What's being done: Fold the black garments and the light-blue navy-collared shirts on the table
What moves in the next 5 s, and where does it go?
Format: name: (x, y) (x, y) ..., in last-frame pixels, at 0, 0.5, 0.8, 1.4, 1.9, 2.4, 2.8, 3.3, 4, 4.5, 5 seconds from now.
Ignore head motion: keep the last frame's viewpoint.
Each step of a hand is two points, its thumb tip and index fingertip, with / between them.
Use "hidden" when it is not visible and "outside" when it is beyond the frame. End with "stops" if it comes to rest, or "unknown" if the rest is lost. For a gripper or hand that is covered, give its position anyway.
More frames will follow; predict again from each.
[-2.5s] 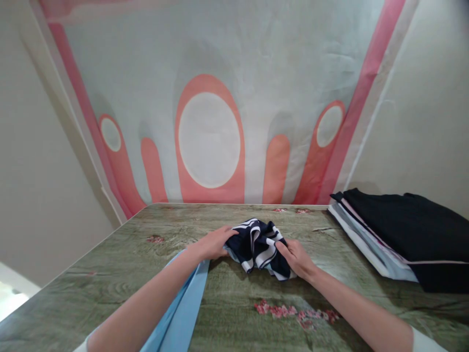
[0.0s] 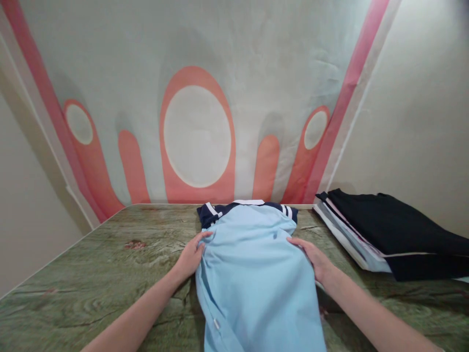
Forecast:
light-blue shirt with navy sleeves: (256, 269) (257, 273) (257, 278) (263, 274) (261, 272) (259, 272) (255, 265) (245, 258) (248, 262) (246, 260) (248, 258)
left hand: (205, 244)/(212, 235) (225, 309)/(233, 284) (215, 338)/(223, 328) (215, 288)/(223, 276) (219, 284)/(225, 258) (215, 320)/(225, 282) (224, 249)/(225, 238) (221, 216)/(214, 212) (206, 217)/(202, 212) (201, 214)/(199, 213) (211, 212)/(209, 206)

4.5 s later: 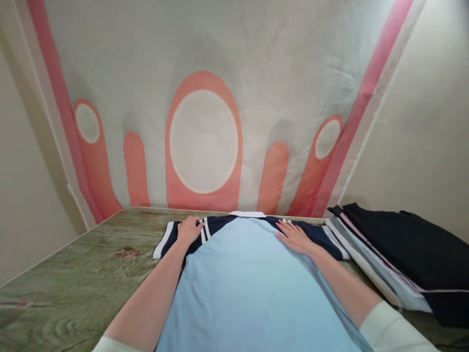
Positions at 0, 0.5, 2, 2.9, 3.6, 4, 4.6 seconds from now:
light-blue shirt with navy sleeves: (249, 279) (251, 276) (256, 279) (253, 285) (252, 298) (249, 307) (253, 314)
left hand: (202, 222)/(200, 221) (213, 221)/(211, 214) (252, 236)/(242, 225) (245, 232)/(237, 220) (213, 252)/(213, 239) (182, 251)/(179, 256) (187, 254)/(185, 248)
right hand: (277, 234)/(276, 225) (280, 228)/(280, 223) (275, 236)/(275, 226) (308, 232)/(308, 226) (304, 248)/(300, 237) (302, 268)/(296, 253) (306, 272)/(300, 255)

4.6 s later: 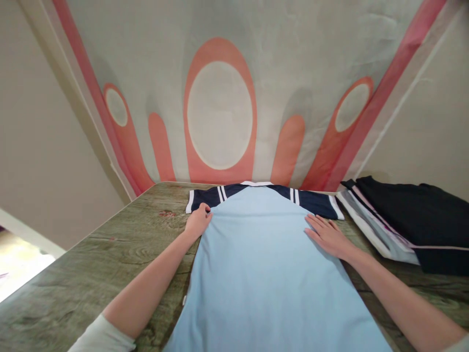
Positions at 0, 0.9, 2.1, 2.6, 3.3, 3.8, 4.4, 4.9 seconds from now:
light-blue shirt with navy sleeves: (262, 256) (263, 259) (268, 234) (269, 237) (271, 232) (271, 235) stops
left hand: (210, 214)/(209, 210) (226, 229)/(219, 216) (229, 209)/(229, 200) (222, 246)/(214, 229) (218, 253)/(222, 251) (217, 277)/(211, 284) (219, 251)/(218, 257) (252, 257)/(257, 235)
right hand: (308, 232)/(305, 219) (316, 246)/(322, 230) (303, 227)/(302, 214) (325, 255)/(319, 238) (346, 251)/(338, 238) (359, 277)/(348, 271) (364, 279)/(357, 275) (296, 253)/(291, 233)

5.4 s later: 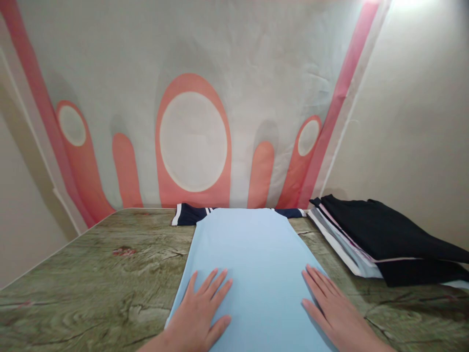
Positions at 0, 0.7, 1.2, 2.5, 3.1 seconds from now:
light-blue shirt with navy sleeves: (248, 266) (247, 264) (249, 269) (245, 276) (244, 272)
left hand: (228, 319)/(234, 283) (239, 291)/(241, 263) unknown
right hand: (305, 304)/(303, 274) (266, 283)/(265, 257) (288, 251)/(297, 238) (259, 263)/(261, 243) (280, 237)/(285, 227)

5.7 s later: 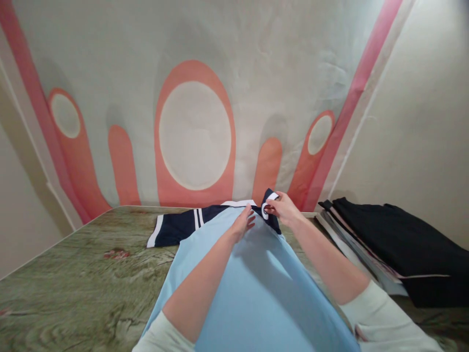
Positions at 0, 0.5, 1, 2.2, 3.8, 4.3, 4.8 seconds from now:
light-blue shirt with navy sleeves: (245, 274) (240, 280) (243, 286) (238, 283) (245, 273) (242, 274) (249, 286)
left hand: (249, 205)/(255, 206) (249, 217)/(250, 211) (248, 216)/(248, 207) (267, 236)/(267, 226) (304, 295)/(300, 269) (303, 293)/(298, 268) (298, 287)/(295, 266)
right hand: (265, 201)/(270, 194) (272, 256)/(271, 253) unknown

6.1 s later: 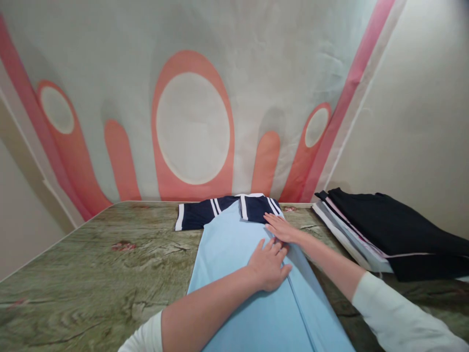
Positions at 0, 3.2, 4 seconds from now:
light-blue shirt with navy sleeves: (245, 262) (260, 258) (267, 269)
left hand: (293, 266)/(290, 248) (241, 211)/(245, 207) (270, 303)/(251, 301)

